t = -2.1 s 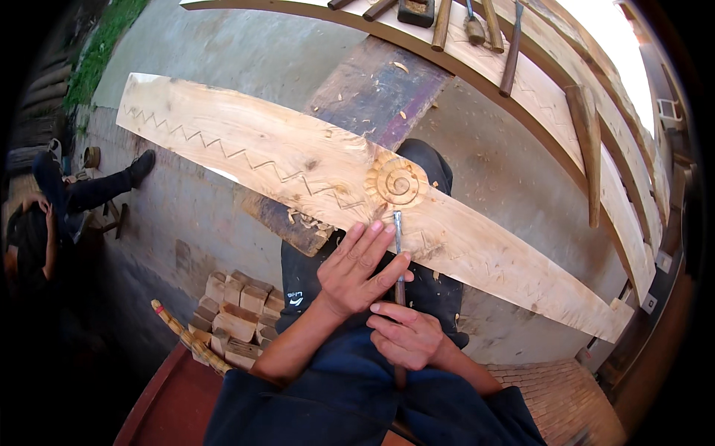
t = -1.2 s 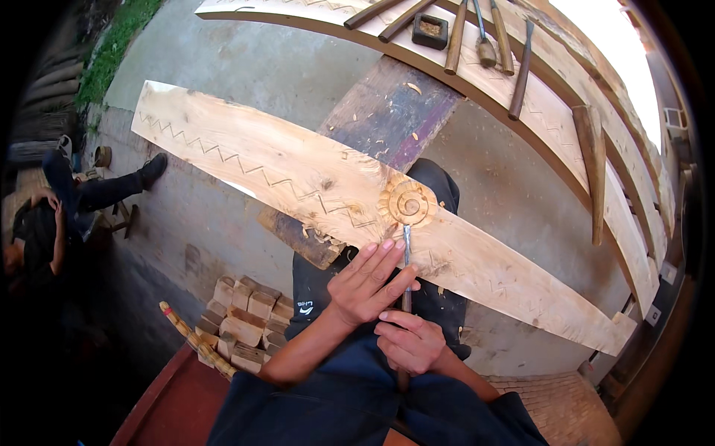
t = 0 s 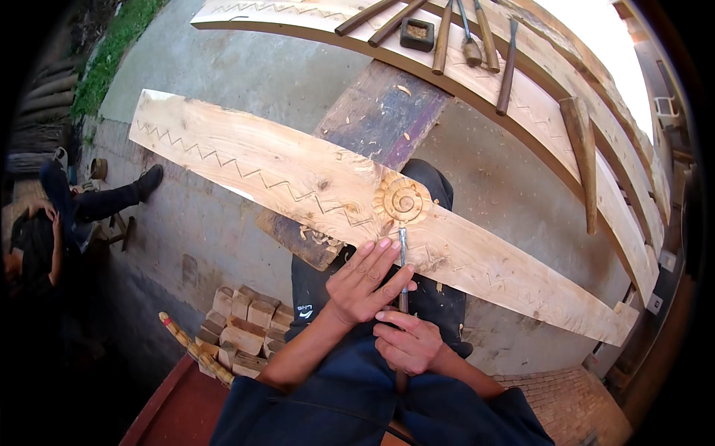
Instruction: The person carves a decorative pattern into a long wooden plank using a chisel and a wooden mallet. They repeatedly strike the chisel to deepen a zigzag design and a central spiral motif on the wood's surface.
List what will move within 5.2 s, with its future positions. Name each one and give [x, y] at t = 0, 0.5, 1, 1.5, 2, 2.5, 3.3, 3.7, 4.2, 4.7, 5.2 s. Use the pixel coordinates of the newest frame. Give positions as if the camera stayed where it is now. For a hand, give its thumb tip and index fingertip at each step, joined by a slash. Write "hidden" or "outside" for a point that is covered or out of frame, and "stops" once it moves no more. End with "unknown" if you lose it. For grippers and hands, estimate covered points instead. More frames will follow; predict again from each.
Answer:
right hand: [382, 340]/[381, 340] [382, 339]/[382, 341] [384, 340]/[384, 342] [384, 338]/[383, 336] [387, 341]/[385, 334] [384, 338]/[386, 336] [384, 338]/[385, 337] [384, 335]/[382, 333] [372, 336]/[370, 330] [360, 343]/[383, 342] [360, 338]/[380, 342]

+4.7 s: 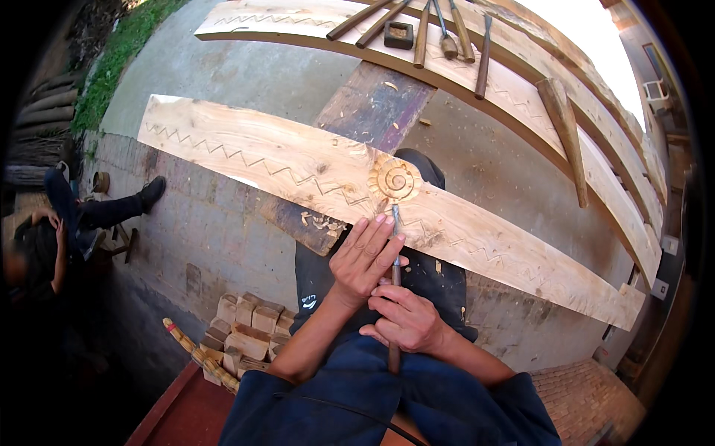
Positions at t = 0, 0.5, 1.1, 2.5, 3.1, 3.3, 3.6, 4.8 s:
left hand: [408, 256]/[402, 233] [416, 264]/[402, 233] [418, 266]/[404, 232] [419, 266]/[404, 235] [427, 269]/[412, 236] [425, 267]/[408, 235] [424, 266]/[405, 234] [421, 262]/[404, 234]
right hand: [363, 328]/[386, 324] [363, 322]/[383, 324] [366, 321]/[386, 324] [370, 319]/[386, 324] [377, 328]/[385, 322] [380, 324]/[379, 318] [383, 324]/[380, 319] [396, 326]/[399, 323]

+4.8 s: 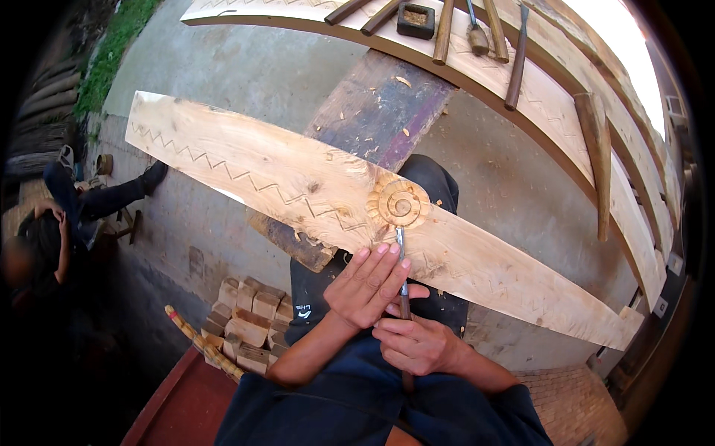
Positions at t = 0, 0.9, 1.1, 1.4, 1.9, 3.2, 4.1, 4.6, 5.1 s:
wooden-handled carving chisel: [406, 309] [401, 318] [394, 314] [395, 317] [394, 315] [393, 313] [391, 310] [392, 307] [404, 317]
left hand: [421, 283]/[405, 257] [413, 288]/[399, 258] [414, 287]/[404, 258] [415, 290]/[401, 260] [412, 289]/[399, 258] [402, 272]/[401, 256] [400, 268]/[400, 255] [405, 267]/[400, 253] [421, 277]/[408, 256]
right hand: [388, 345]/[391, 344] [374, 344]/[375, 344] [364, 347]/[368, 342] [357, 358]/[388, 354] [360, 350]/[384, 351] [359, 345]/[379, 353] [353, 339]/[371, 346] [357, 338]/[379, 346] [373, 347]/[376, 344]

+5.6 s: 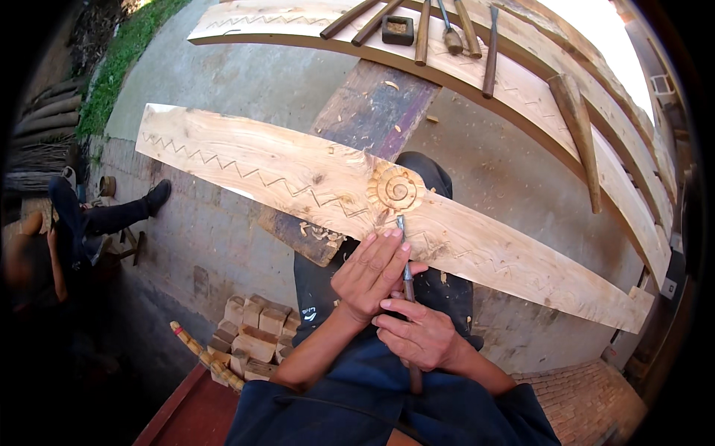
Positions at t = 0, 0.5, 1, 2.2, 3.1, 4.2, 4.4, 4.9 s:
wooden-handled carving chisel: [410, 300] [396, 297] [455, 320] [516, 276] [438, 303] [427, 298] [427, 298] [430, 293]
left hand: [422, 262]/[409, 242] [406, 257]/[389, 238] [372, 267]/[358, 258] [426, 262]/[424, 241] [425, 256]/[433, 241] [443, 258]/[425, 255] [447, 260]/[424, 258] [447, 261]/[430, 253]
right hand: [388, 337]/[384, 332] [380, 338]/[383, 333] [495, 353]/[460, 315] [521, 339]/[526, 290] [430, 335]/[438, 304] [423, 332]/[418, 318] [424, 333]/[419, 320] [425, 335]/[426, 306]

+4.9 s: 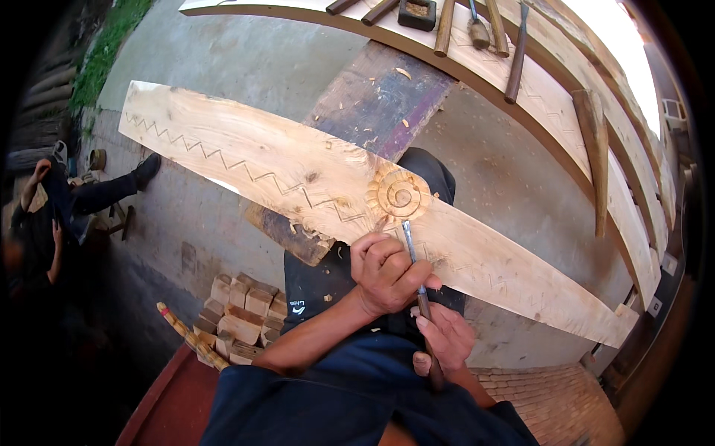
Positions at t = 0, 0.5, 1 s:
left hand: [445, 272]/[427, 262] [429, 270]/[430, 262] [447, 287]/[424, 263]
right hand: [414, 347]/[417, 317] [412, 340]/[416, 313] [408, 337]/[404, 324]

